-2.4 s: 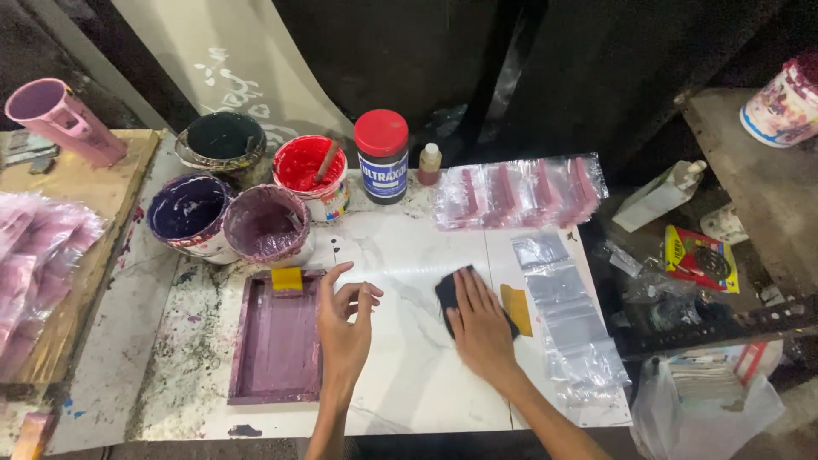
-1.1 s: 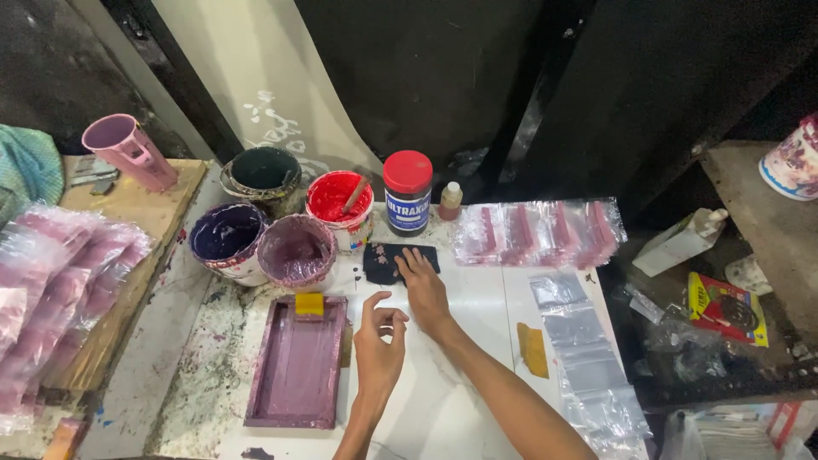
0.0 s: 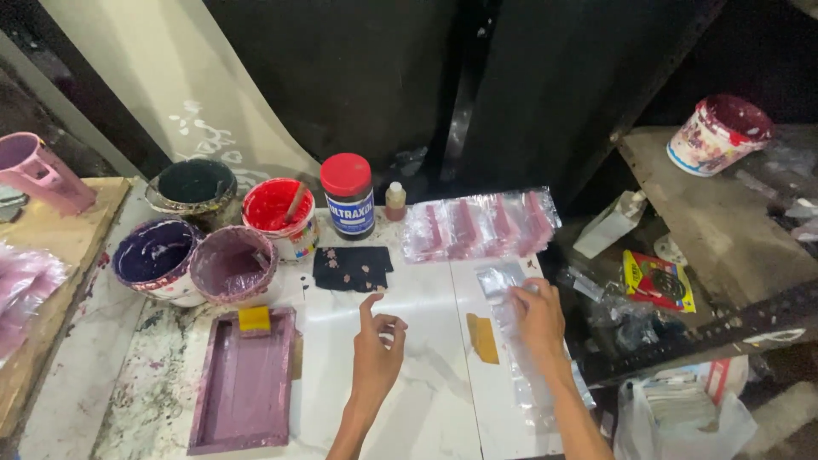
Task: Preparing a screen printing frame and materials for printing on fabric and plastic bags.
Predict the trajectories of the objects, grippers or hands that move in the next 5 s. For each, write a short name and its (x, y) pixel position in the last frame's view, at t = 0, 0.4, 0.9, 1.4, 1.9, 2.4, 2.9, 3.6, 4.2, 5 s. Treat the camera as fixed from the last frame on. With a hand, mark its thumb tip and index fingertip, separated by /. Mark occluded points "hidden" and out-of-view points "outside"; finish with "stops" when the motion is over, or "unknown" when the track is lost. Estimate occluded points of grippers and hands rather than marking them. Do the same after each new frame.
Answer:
clear plastic bag: (527, 351) (528, 346) (514, 354) (433, 344) (374, 347) (386, 346) stops
left hand: (399, 323)/(385, 294) (439, 331)/(435, 302) (482, 309)/(479, 297) (412, 303)/(403, 271) (317, 327)/(305, 308) (321, 344)/(315, 331) (307, 353)/(317, 344) (308, 366)/(314, 373) (302, 369)/(309, 385) (296, 370)/(301, 385)
right hand: (515, 298)/(510, 288) (516, 297)/(513, 292) (493, 313)/(491, 313) (428, 345)/(438, 293) (432, 354)/(427, 347) (450, 332)/(454, 307) (456, 326)/(449, 323) (459, 335)/(454, 323) stops

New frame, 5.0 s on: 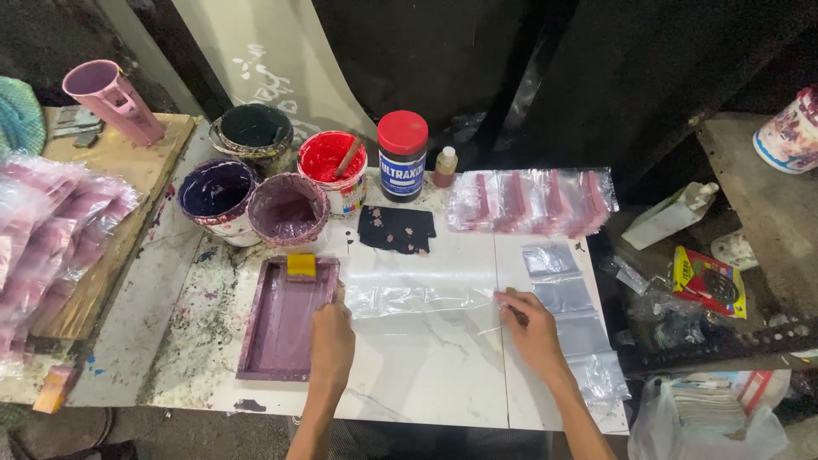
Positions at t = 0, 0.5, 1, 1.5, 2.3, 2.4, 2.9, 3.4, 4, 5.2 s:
left hand: (336, 320)/(341, 334) (338, 322)/(349, 323) (339, 319)/(345, 315) (337, 322)/(342, 303) (339, 323)/(347, 318) (338, 323)/(345, 317) (356, 325)/(365, 298) (390, 317)/(376, 285) (371, 323)/(375, 282) (498, 343)/(488, 308)
right hand: (504, 311)/(495, 294) (503, 317)/(494, 299) (502, 316)/(495, 300) (503, 317)/(498, 300) (504, 317)/(497, 299) (504, 318)/(497, 299) (510, 313)/(508, 290) (466, 325)/(469, 293) (497, 315)/(503, 285) (522, 295)/(520, 267)

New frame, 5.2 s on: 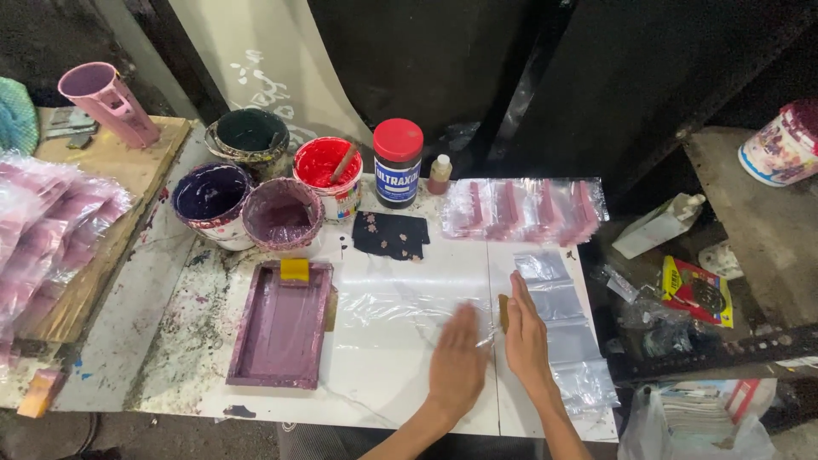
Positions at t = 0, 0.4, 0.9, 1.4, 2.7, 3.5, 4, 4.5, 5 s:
left hand: (491, 350)/(481, 315) (474, 363)/(477, 349) (414, 320)/(423, 314) (391, 285)/(396, 274) (372, 311)/(365, 281) (368, 318)/(361, 289) (356, 330)/(358, 288) (370, 335)/(382, 285) (471, 371)/(467, 332)
right hand: (515, 303)/(513, 275) (489, 312)/(484, 282) (424, 346)/(425, 310) (397, 360)/(395, 318) (421, 340)/(415, 308) (407, 331)/(401, 299) (407, 351)/(401, 317) (439, 339)/(427, 311) (482, 291)/(477, 260)

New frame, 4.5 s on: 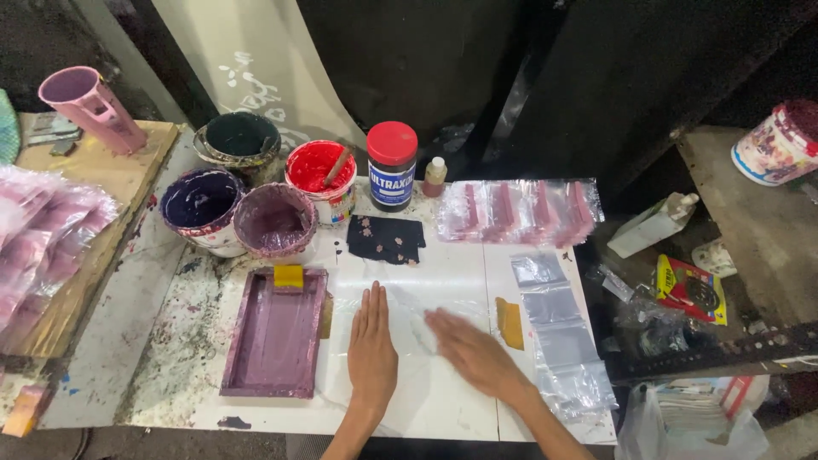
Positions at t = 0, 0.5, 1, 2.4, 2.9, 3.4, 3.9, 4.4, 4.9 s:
left hand: (368, 339)/(380, 288) (472, 373)/(467, 334) (494, 362)/(500, 340) (512, 379)/(510, 346) (448, 345)/(446, 315) (435, 359)/(443, 353) (404, 316)/(408, 304) (392, 316)/(397, 303) (376, 312)/(384, 294)
right hand: (439, 343)/(426, 314) (482, 293)/(477, 262) (488, 300)/(478, 269) (510, 291)/(505, 259) (479, 323)/(472, 290) (436, 347)/(422, 315) (428, 384)/(413, 346) (433, 372)/(417, 332) (403, 372)/(389, 330)

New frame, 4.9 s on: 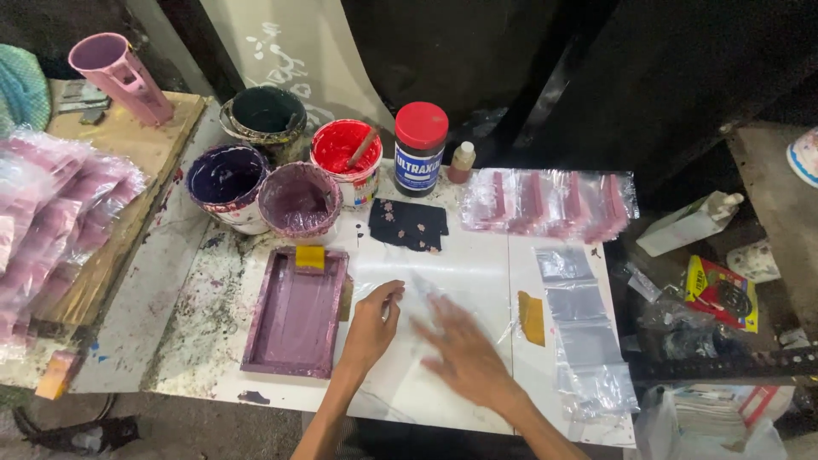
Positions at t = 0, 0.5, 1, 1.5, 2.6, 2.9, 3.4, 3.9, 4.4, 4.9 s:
left hand: (394, 300)/(402, 282) (384, 300)/(391, 278) (349, 289)/(358, 262) (343, 289)/(344, 262) (396, 313)/(389, 286) (386, 306)/(371, 279) (371, 294)/(368, 277) (360, 283)/(362, 270) (373, 292)/(376, 276) (442, 362)/(441, 324)
right hand: (419, 362)/(407, 319) (412, 337)/(410, 292) (374, 351)/(375, 303) (353, 373)/(344, 330) (423, 285)/(412, 252) (434, 315)/(421, 283) (395, 371)/(382, 336) (376, 380)/(369, 330) (402, 361)/(394, 319) (473, 320)/(465, 294)

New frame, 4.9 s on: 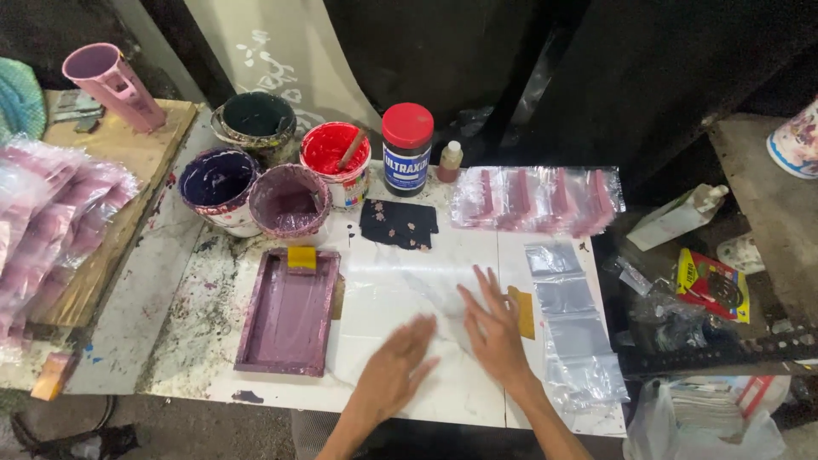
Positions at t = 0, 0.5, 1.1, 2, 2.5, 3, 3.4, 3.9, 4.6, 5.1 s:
purple screen printing frame with yellow squeegee: (289, 312) (289, 312) (289, 312) (289, 312) (289, 312) (289, 312) (289, 312) (293, 312) (333, 319) (359, 310)
left hand: (434, 357)/(432, 320) (433, 360)/(442, 357) (463, 380)/(469, 380) (493, 378)/(492, 341) (521, 390)/(527, 363) (446, 327)/(448, 300) (414, 319)/(417, 294) (260, 297)/(251, 286) (292, 298)/(303, 299) (318, 292)/(326, 287)
right hand: (463, 315)/(454, 290) (447, 342)/(438, 305) (468, 337)/(457, 303) (510, 322)/(497, 292) (531, 312)/(523, 280) (494, 319)/(496, 282) (500, 303)/(509, 276) (352, 317)/(344, 306) (365, 325)/(367, 304) (393, 318)/(395, 295)

